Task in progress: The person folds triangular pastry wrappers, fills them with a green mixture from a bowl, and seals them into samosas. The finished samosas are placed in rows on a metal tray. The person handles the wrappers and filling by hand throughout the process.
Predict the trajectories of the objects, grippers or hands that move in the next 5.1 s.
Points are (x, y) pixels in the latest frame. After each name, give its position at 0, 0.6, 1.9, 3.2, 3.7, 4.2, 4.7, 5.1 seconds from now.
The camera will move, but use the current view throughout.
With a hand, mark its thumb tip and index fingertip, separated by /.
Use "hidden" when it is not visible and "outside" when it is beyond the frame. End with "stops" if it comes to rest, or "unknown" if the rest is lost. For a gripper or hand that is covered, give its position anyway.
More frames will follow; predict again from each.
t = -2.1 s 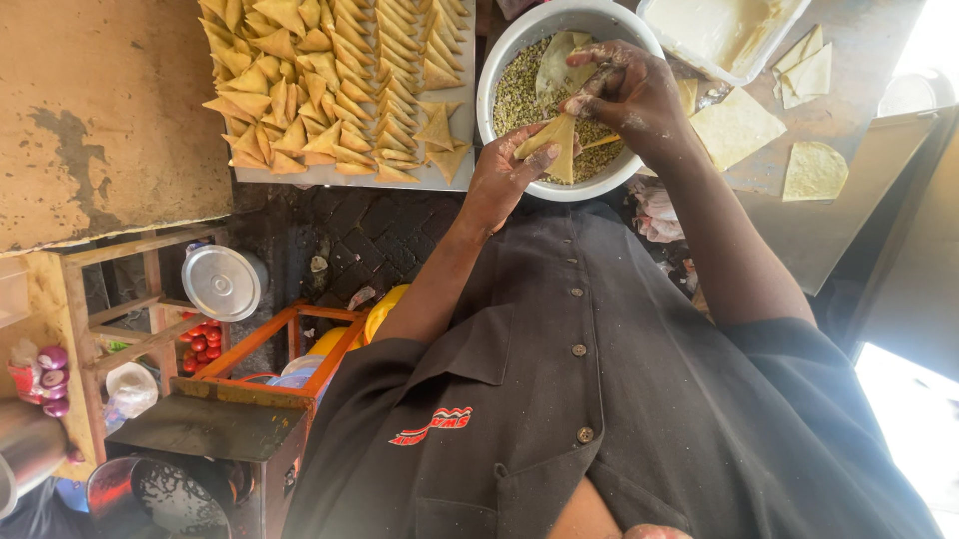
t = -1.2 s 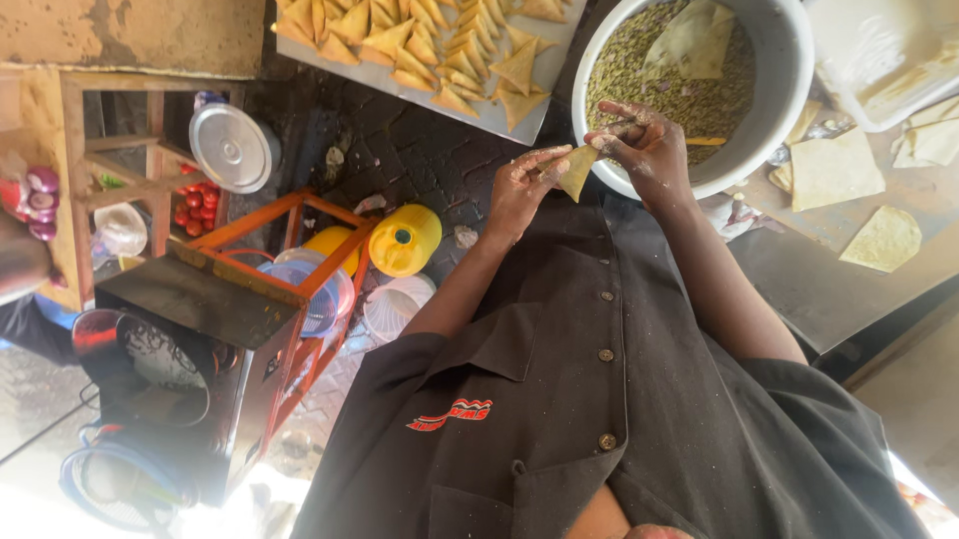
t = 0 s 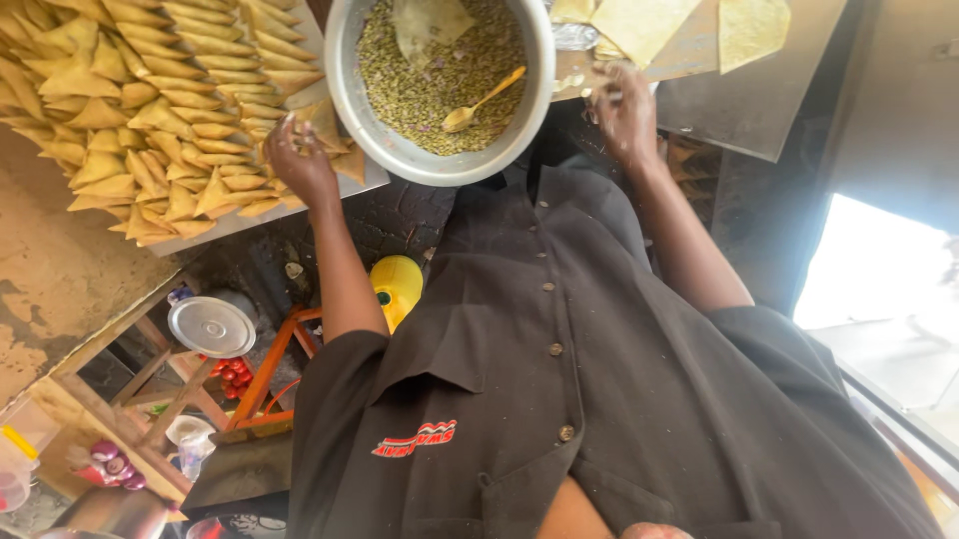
folded triangular samosa: (315, 117) (346, 117) stops
folded triangular samosa: outside outside (429, 193) (310, 224) (362, 173) (440, 110) (324, 111) (317, 138)
small gold spoon: (479, 103) (479, 103) (479, 103) (464, 92) (466, 125) (493, 102) (484, 83) (475, 110)
left hand: (305, 128)/(293, 120) (379, 171)/(381, 163) (454, 207)/(430, 183) (354, 202)/(310, 199) (397, 174)/(367, 156) (486, 120)/(447, 81) (389, 119)/(356, 82) (365, 141)/(335, 116)
right hand: (604, 93)/(600, 70) outside (455, 196)/(434, 186) (476, 96)/(452, 78) (499, 131)/(478, 122) (534, 139)/(504, 115) (533, 109)/(506, 87) (509, 119)/(488, 108)

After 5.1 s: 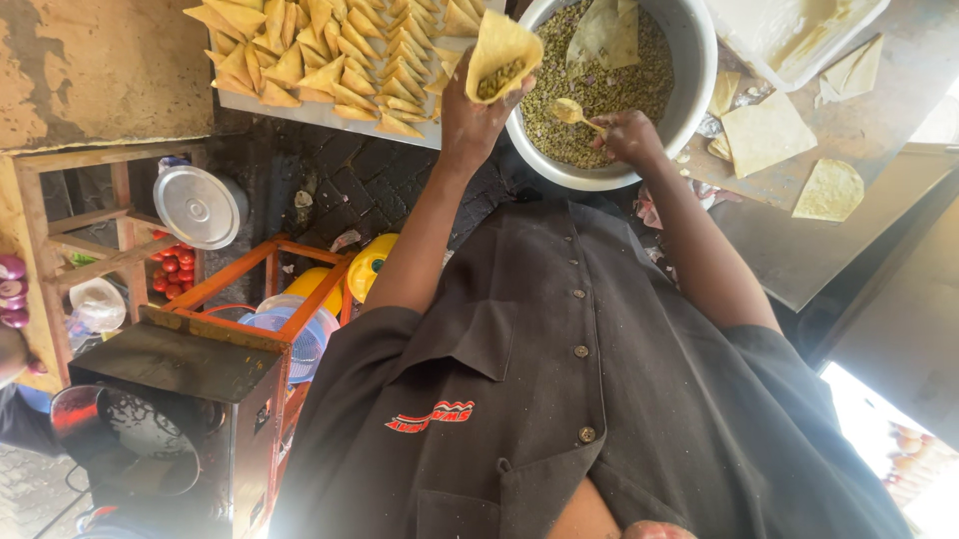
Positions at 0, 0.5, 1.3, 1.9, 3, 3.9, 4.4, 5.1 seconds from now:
folded triangular samosa: (502, 60) (555, 93) (649, 37) (808, 22) (747, 74) (734, 104) (645, 136) (710, 85)
small gold spoon: (581, 118) (619, 89) hidden hidden hidden hidden (853, 139) (853, 139)
left hand: (528, 87)/(512, 53) (568, 121)/(560, 84) (662, 87)/(659, 27) (753, 83)/outside (746, 64)/(760, 45) (745, 119)/(747, 91) (665, 143)/(649, 116) (720, 92)/(714, 62)
right hand: (611, 138)/(594, 121) (652, 131)/(639, 99) (672, 125)/(672, 107) (749, 97)/(774, 76) (817, 63)/(845, 28) (771, 121)/(789, 105) (807, 18)/outside (866, 87)/(850, 54)

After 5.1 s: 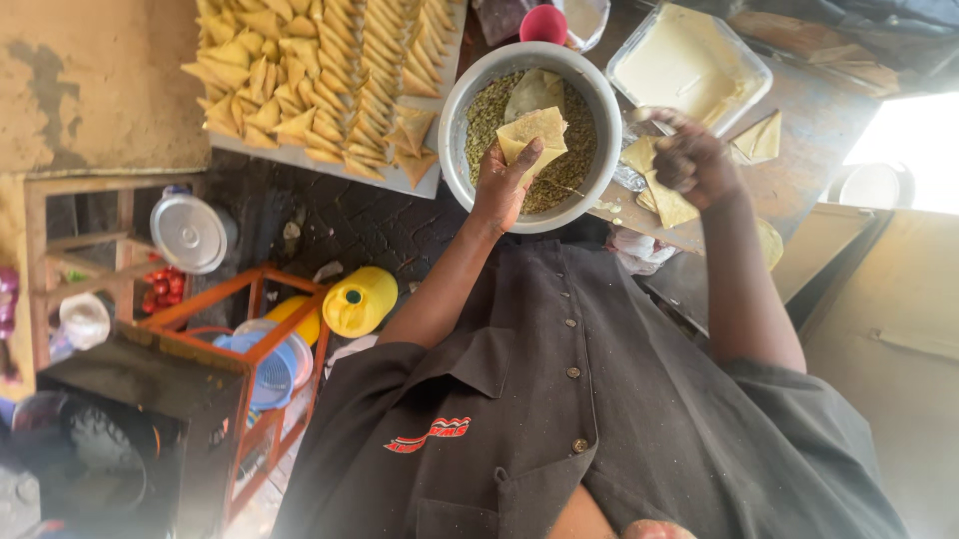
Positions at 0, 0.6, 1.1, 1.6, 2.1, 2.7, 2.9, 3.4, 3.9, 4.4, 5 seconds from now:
folded triangular samosa: (532, 141) (579, 149) (566, 140) (571, 155) (505, 182) (504, 173) (570, 158) (623, 171) (578, 153) (585, 159) (590, 160)
left hand: (537, 147)/(536, 122) (568, 153)/(583, 128) (561, 153)/(578, 123) (561, 165)/(578, 147) (500, 189)/(515, 165) (507, 187)/(522, 150) (566, 171)/(585, 138) (615, 183)/(645, 155) (570, 165)/(595, 131) (589, 172)/(607, 145) (587, 173)/(596, 125)
right hand: (670, 146)/(651, 119) (611, 201)/(607, 157) (622, 169)/(607, 123) (586, 202)/(571, 141) (697, 116)/(693, 82) (710, 87)/(694, 78) (715, 129)/(695, 115) (625, 213)/(619, 158) (631, 195)/(623, 137) (598, 179)/(608, 153) (602, 146)/(628, 114)

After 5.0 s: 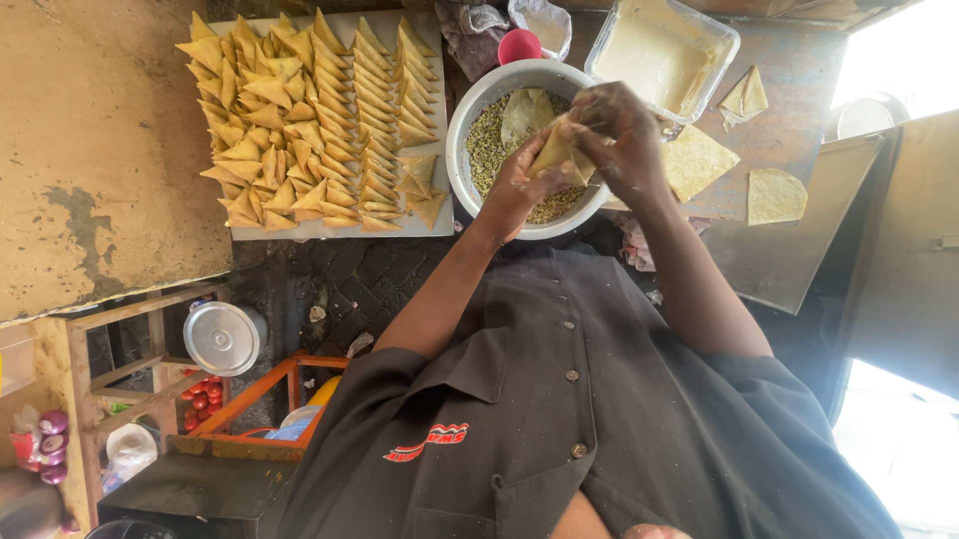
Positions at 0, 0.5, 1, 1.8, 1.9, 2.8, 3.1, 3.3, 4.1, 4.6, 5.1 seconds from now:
folded triangular samosa: (417, 174) (417, 174) (417, 174) (417, 174) (417, 174) (417, 174) (417, 174) (404, 184) (396, 197) (400, 231) (386, 220)
folded triangular samosa: (562, 153) (560, 166) (619, 169) (532, 245) (513, 254) (276, 218) (321, 151) (351, 138) (361, 138) (363, 137) hidden
left hand: (563, 165)/(560, 123) (555, 162)/(572, 134) (615, 181)/(623, 152) (523, 252)/(513, 232) (503, 260)/(498, 242) (276, 222)/(270, 208) (320, 158)/(316, 145) (342, 145)/(345, 132) (355, 152)/(347, 141) (362, 171)/(350, 144) (345, 164)/(348, 151)
right hand: (568, 134)/(583, 101) (572, 191)/(580, 142) (648, 119)/(655, 71) (530, 232)/(511, 195) (512, 232)/(495, 205) (361, 194)/(382, 159) (363, 180)/(378, 158) (372, 183)/(389, 164) (371, 195)/(386, 177) (383, 228)/(398, 213) (364, 207)/(379, 195)

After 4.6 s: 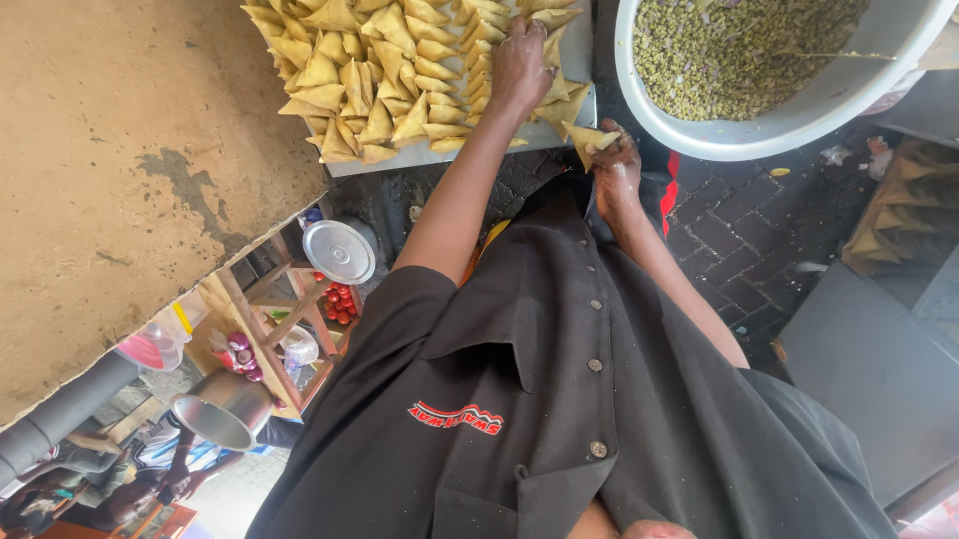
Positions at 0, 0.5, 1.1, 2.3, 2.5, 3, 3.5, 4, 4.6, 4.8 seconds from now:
folded triangular samosa: (589, 141) (578, 132) (565, 80) (540, 36) (540, 36) hidden hidden hidden hidden hidden
folded triangular samosa: (562, 112) (562, 112) (562, 112) (562, 112) (562, 112) (612, 97) (622, 82) (615, 71) (608, 72) (598, 70)
folded triangular samosa: (559, 87) (559, 87) (559, 87) (575, 100) (570, 75) (574, 50) stops
left hand: (554, 71)/(537, 33) (537, 67)/(543, 47) (518, 37)/(524, 32) (541, 76)/(536, 54) (540, 81)/(538, 56) (615, 104)/(581, 98) (588, 101)/(593, 79) (589, 91)/(584, 71) (583, 97)/(565, 66) (565, 90)/(547, 41)
right hand: (589, 151)/(605, 124) (567, 127)/(582, 104) (548, 82)/(561, 59) (583, 109)/(602, 61) (587, 93)/(585, 62) (596, 72)/(590, 42) (618, 67)/(614, 40) (618, 63)/(615, 23) (613, 50)/outside (601, 97)/(609, 40)

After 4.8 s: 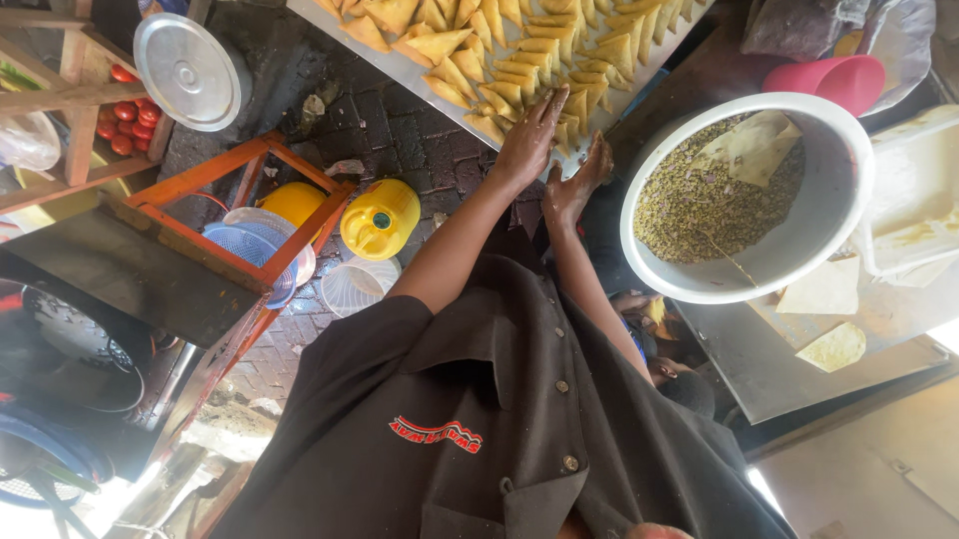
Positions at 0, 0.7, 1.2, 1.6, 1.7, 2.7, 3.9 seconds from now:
left hand: (540, 134)/(561, 89) (532, 122)/(557, 77) (536, 105)/(546, 51) (552, 67)/(546, 12) (551, 62)/(544, 11) (549, 70)/(550, 21) (716, 282)/(725, 262)
right hand: (562, 169)/(599, 136) (588, 128)/(610, 87) (525, 124)/(570, 102) (543, 98)/(585, 81) (558, 86)/(600, 70) outside (892, 372)/(947, 374)

